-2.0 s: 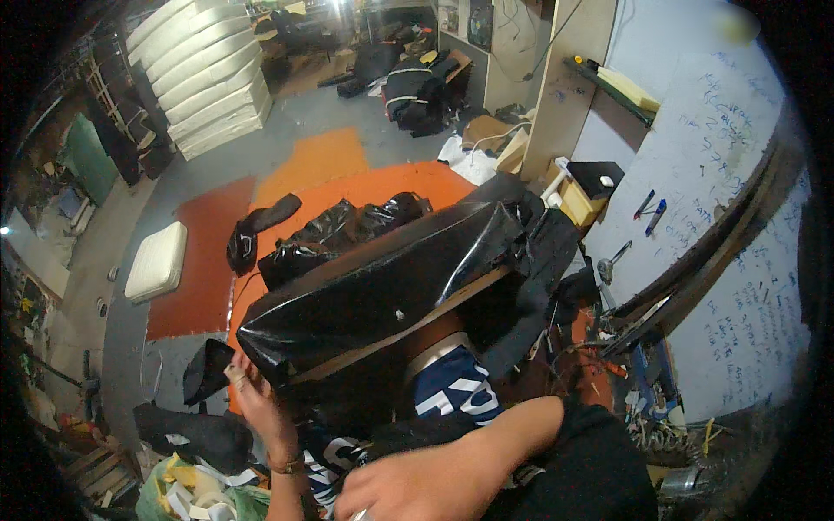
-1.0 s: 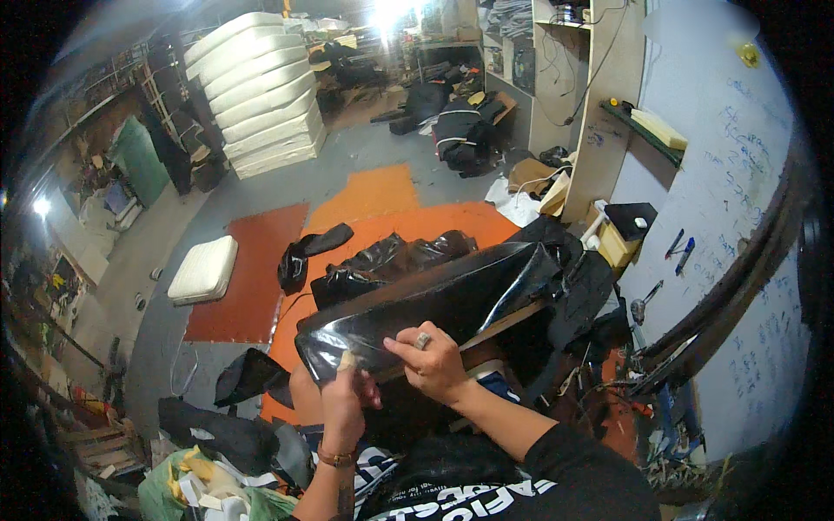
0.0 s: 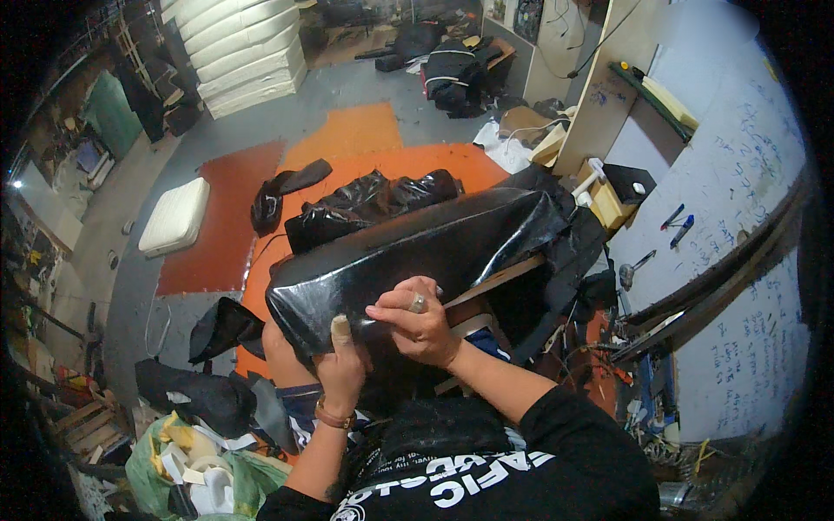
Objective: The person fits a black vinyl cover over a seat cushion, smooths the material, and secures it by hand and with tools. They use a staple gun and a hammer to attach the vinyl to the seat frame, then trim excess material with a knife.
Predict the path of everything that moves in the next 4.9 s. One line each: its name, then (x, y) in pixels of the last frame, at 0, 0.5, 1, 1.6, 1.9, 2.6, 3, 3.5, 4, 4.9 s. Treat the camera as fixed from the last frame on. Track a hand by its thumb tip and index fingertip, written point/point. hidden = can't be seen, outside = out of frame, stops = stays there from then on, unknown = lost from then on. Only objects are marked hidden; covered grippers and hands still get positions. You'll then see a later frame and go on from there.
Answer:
small metal hammer: hidden hidden hidden hidden hidden (429, 330) (467, 308) (408, 320) (479, 333) (411, 312)
left hand: (340, 322)/(364, 346) (349, 324)/(366, 351) (353, 332)/(365, 352) (338, 340)/(353, 367) (341, 345)/(354, 369) (372, 328)/(374, 328) (373, 330)/(379, 329) (375, 330)/(380, 333) (374, 330)/(382, 332) (368, 329)/(380, 335)
right hand: (390, 324)/(370, 312) (389, 329)/(374, 325) (386, 333)/(375, 329) (543, 337)/(546, 335) (514, 352)/(519, 346) (438, 360)/(443, 343) (441, 343)/(449, 332) (430, 344)/(445, 341) (437, 351)/(446, 343) (440, 339)/(431, 301)

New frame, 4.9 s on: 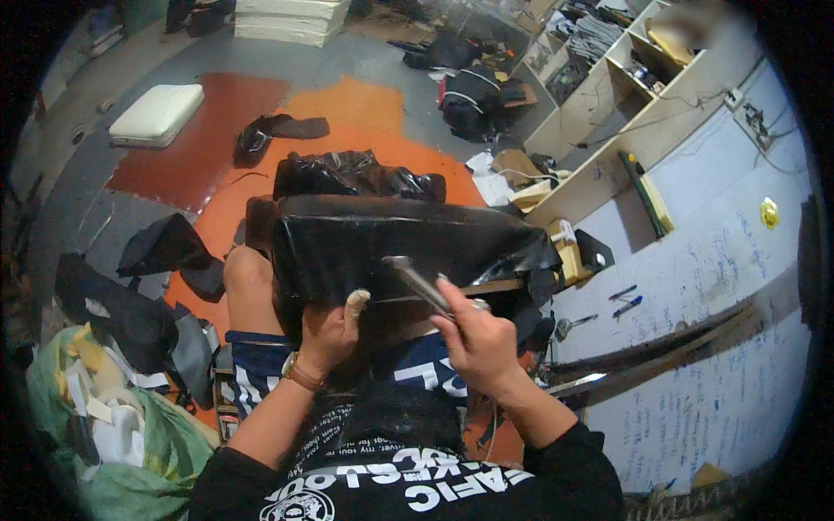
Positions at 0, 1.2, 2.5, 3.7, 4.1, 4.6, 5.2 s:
small metal hammer: (420, 285) (391, 300) (403, 297) (387, 289) (395, 278) (395, 296) (392, 295)
left hand: (362, 291)/(362, 301) (357, 297)/(359, 313) (353, 299)/(356, 310) (356, 295)/(356, 312) (354, 295)/(360, 306) (355, 295)/(357, 315) (349, 288)/(348, 317)
right hand: (437, 320)/(445, 281) (425, 326)/(420, 301) (412, 317)/(415, 321) (426, 323)/(413, 283) (443, 319)/(427, 277) (431, 322)/(424, 295) (418, 322)/(412, 296)

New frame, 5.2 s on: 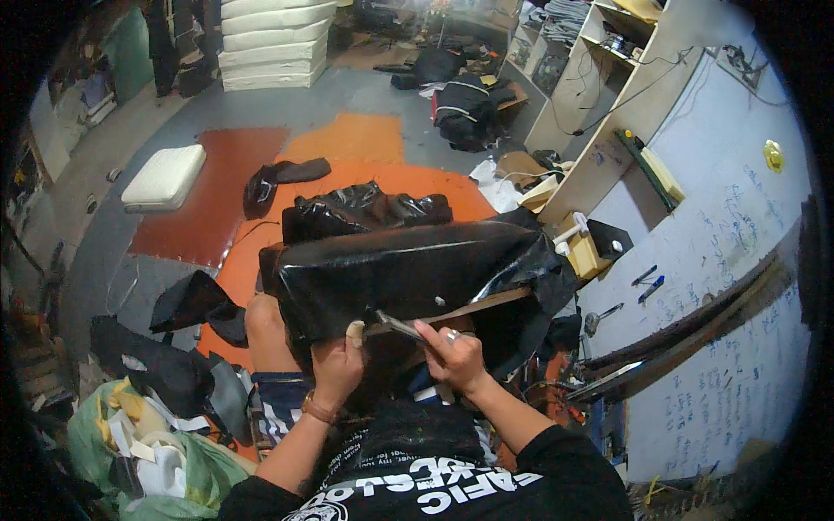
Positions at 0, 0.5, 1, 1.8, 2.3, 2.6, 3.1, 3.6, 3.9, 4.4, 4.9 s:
small metal hammer: (400, 327) (390, 330) (408, 350) (364, 312) (366, 315) (372, 310) (368, 326) (374, 295) (380, 292) (380, 299) (374, 324)
left hand: (358, 326)/(363, 352) (358, 327)/(365, 350) (361, 329)/(363, 349) (351, 333)/(361, 340) (354, 326)/(362, 342) (351, 326)/(362, 348) (352, 328)/(363, 333) (353, 330)/(363, 345) stops
right hand: (429, 349)/(418, 326) (419, 350)/(407, 328) (421, 349)/(416, 329) (366, 318)/(369, 297) (373, 319)/(369, 306) (374, 320)/(368, 308) (375, 328)/(370, 306) (366, 318)/(363, 309) (369, 318)/(368, 316) (367, 317)/(365, 304) (378, 323)/(376, 311)

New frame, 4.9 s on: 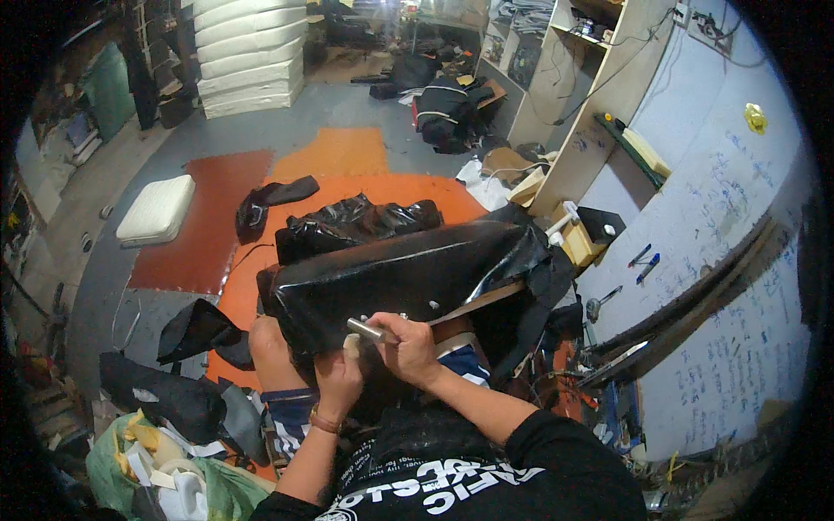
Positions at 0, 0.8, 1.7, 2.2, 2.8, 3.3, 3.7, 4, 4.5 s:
seat cushion with black vinyl cover: (401, 280) (405, 282) (391, 280) (404, 282) (401, 274) (422, 278) (416, 279) (413, 283) (411, 283)
small metal hammer: (373, 332) (577, 323) (525, 326) hidden hidden hidden hidden hidden hidden
left hand: (354, 338)/(364, 351) (354, 335)/(365, 359) (293, 318)/(309, 343) (407, 373)/(397, 384) (448, 310)/(449, 235) (455, 305)/(459, 255) (454, 308)/(474, 281) (454, 310)/(478, 280) (443, 306)/(474, 279)
right hand: (376, 331)/(373, 319) (562, 326)/(555, 339) (507, 324)/(507, 319) (510, 313)/(511, 314) (461, 272)/(467, 274) (499, 280)/(489, 275) (485, 290)/(478, 319) (484, 290)/(481, 319) (453, 408)/(455, 408)

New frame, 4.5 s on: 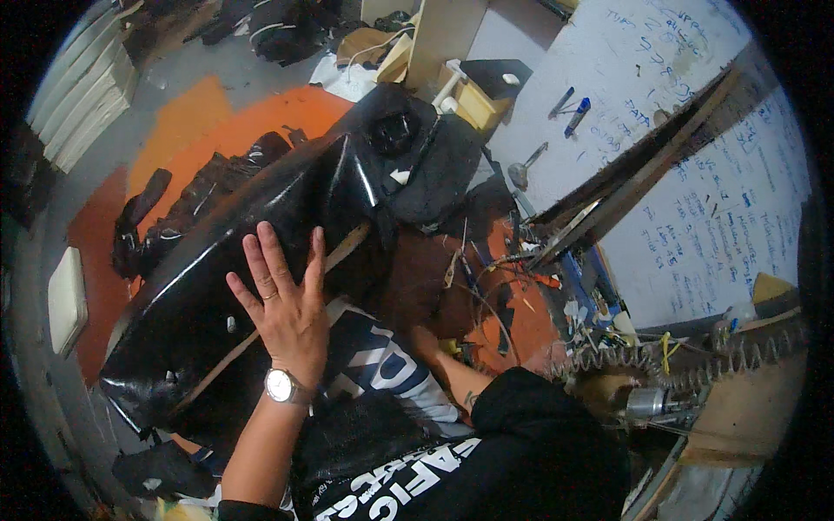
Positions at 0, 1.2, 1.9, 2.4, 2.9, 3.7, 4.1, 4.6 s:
small metal hammer: hidden (352, 257) (349, 261) (356, 241) (412, 257) (347, 267) (359, 283) (355, 256)
left hand: (292, 281)/(314, 229) (313, 276)/(328, 227) (312, 274)/(330, 225) (312, 279)/(335, 227) (310, 276)/(324, 232) (315, 276)/(329, 227) stops
right hand: (402, 337)/(406, 334) (371, 284)/(371, 267) (383, 287)/(381, 249) (378, 271)/(375, 255) (394, 294)/(382, 288) (358, 286)/(363, 266) (376, 297)/(379, 267) (373, 275)/(375, 252)

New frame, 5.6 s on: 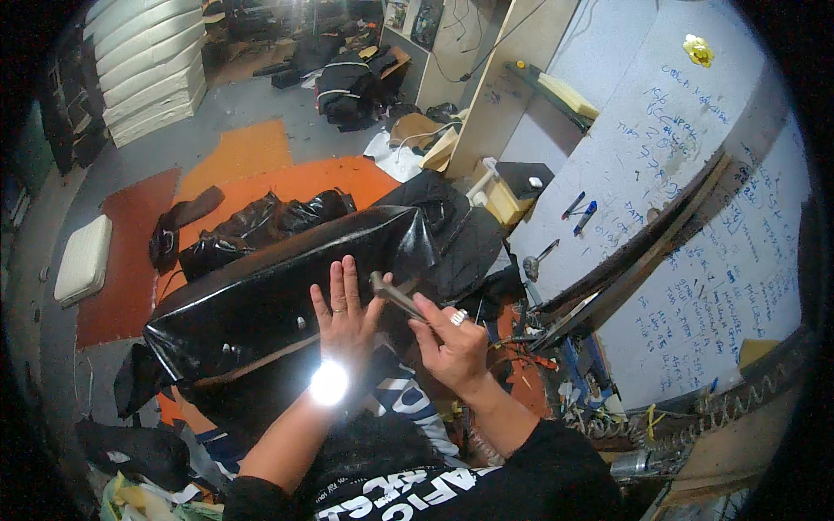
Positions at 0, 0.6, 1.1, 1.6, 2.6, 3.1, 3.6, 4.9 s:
small metal hammer: (397, 297) (404, 283) (374, 267) (372, 262) (371, 283) (359, 265) (401, 285) (410, 284)
left hand: (360, 309)/(386, 278) (365, 308)/(385, 277) (364, 312)/(374, 280) (365, 310)/(373, 280) (371, 307)/(380, 271) (358, 307)/(357, 274) (364, 308)/(375, 279) (355, 313)/(381, 279)
right hand: (417, 321)/(421, 296) (388, 307)/(396, 283) (371, 285)/(375, 280) (373, 285)/(380, 276) (375, 303)/(382, 299) (355, 284)/(373, 281) (389, 305)/(396, 311) (396, 310)/(398, 310)

